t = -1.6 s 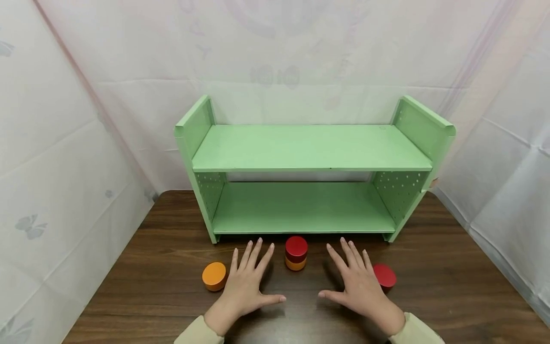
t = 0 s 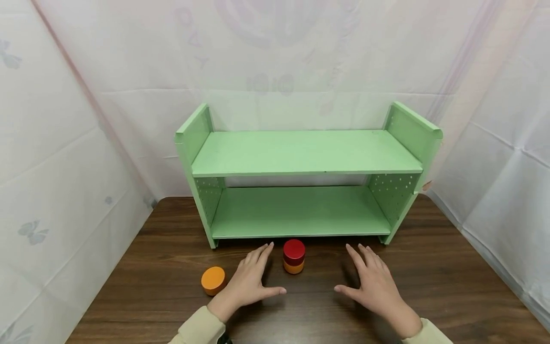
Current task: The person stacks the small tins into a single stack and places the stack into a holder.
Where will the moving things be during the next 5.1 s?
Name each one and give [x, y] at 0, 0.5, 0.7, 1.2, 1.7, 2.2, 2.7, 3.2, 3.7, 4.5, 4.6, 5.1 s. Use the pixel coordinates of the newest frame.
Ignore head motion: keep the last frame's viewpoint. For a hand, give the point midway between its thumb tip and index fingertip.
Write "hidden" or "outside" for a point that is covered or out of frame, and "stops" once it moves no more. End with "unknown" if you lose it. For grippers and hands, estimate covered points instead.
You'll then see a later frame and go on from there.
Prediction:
red round tin: [379, 277] [379, 277] [379, 277] [379, 277] [379, 277] [379, 277] [379, 277] [378, 278] [378, 278] [377, 278] [376, 277] [368, 274]
left hand: [272, 267] [276, 264] [277, 262] [279, 259] [281, 259] [283, 258] [284, 259] [286, 260] [286, 261] stops

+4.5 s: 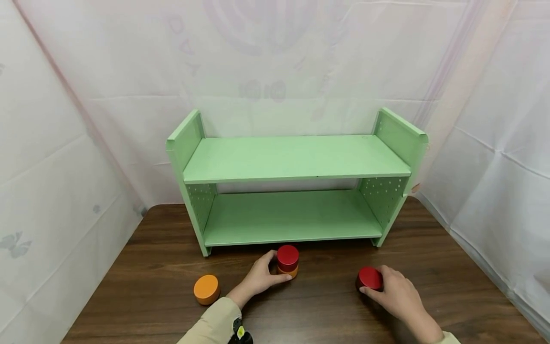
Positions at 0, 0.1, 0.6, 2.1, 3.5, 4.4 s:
red round tin: [370, 280] [369, 279] [361, 276] [348, 269] [333, 257] [321, 250]
right hand: [362, 284] [361, 284] [355, 280] [342, 274] [326, 260] [315, 253]

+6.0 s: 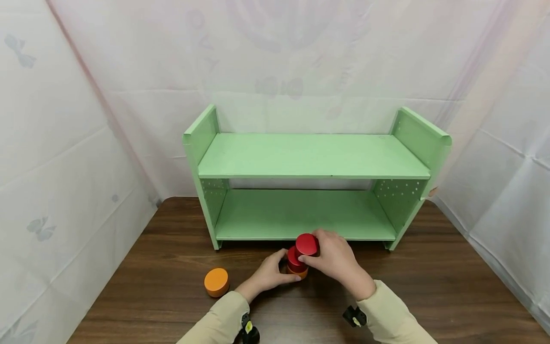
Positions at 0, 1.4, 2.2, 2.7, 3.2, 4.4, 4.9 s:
left hand: [291, 268] [292, 269] [292, 268] [292, 268] [289, 269] [272, 262] [261, 263]
right hand: [300, 250] [293, 250] [297, 256] [300, 261] [301, 263] [296, 268] [296, 268]

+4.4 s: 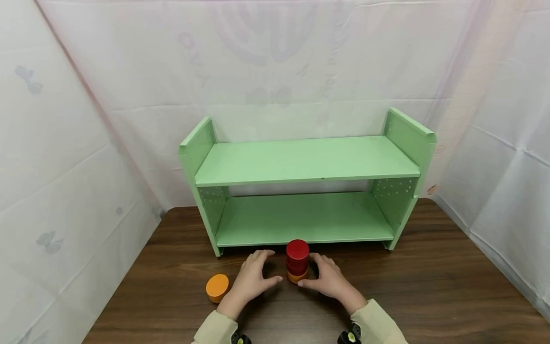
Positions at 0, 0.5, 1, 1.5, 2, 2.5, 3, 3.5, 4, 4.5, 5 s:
orange round tin: [218, 288] [218, 288] [218, 288] [218, 288] [218, 288] [218, 288] [219, 286] [219, 285] [220, 284] [222, 283] [227, 278]
left hand: [271, 266] [260, 267] [246, 263] [232, 265] [222, 276] [217, 284] [216, 287] [217, 287] [217, 286] [219, 285] [223, 279]

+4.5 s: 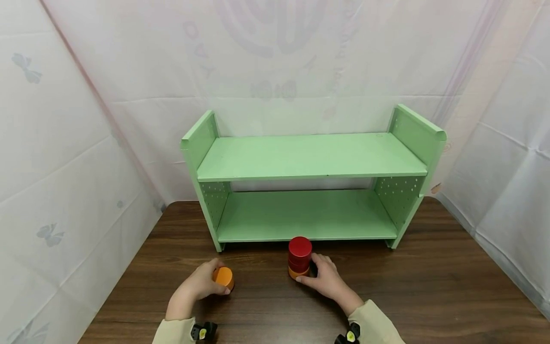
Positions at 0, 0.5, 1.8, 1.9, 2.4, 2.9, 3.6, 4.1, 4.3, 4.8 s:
orange round tin: [223, 280] [228, 275] [230, 273] [230, 273] [231, 271] [238, 270] [242, 266] [247, 264] stops
left hand: [220, 281] [224, 275] [225, 277] [225, 277] [226, 274] [234, 273] [238, 269] [243, 266] stops

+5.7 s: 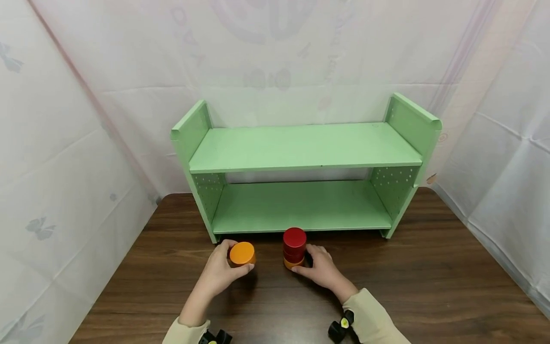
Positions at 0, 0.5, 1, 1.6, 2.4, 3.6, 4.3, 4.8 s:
orange round tin: [242, 255] [244, 252] [249, 247] [260, 249] [263, 242] [282, 231] [288, 230] [290, 230]
left hand: [239, 258] [242, 254] [247, 250] [255, 250] [258, 242] [277, 232] [283, 231] [285, 231]

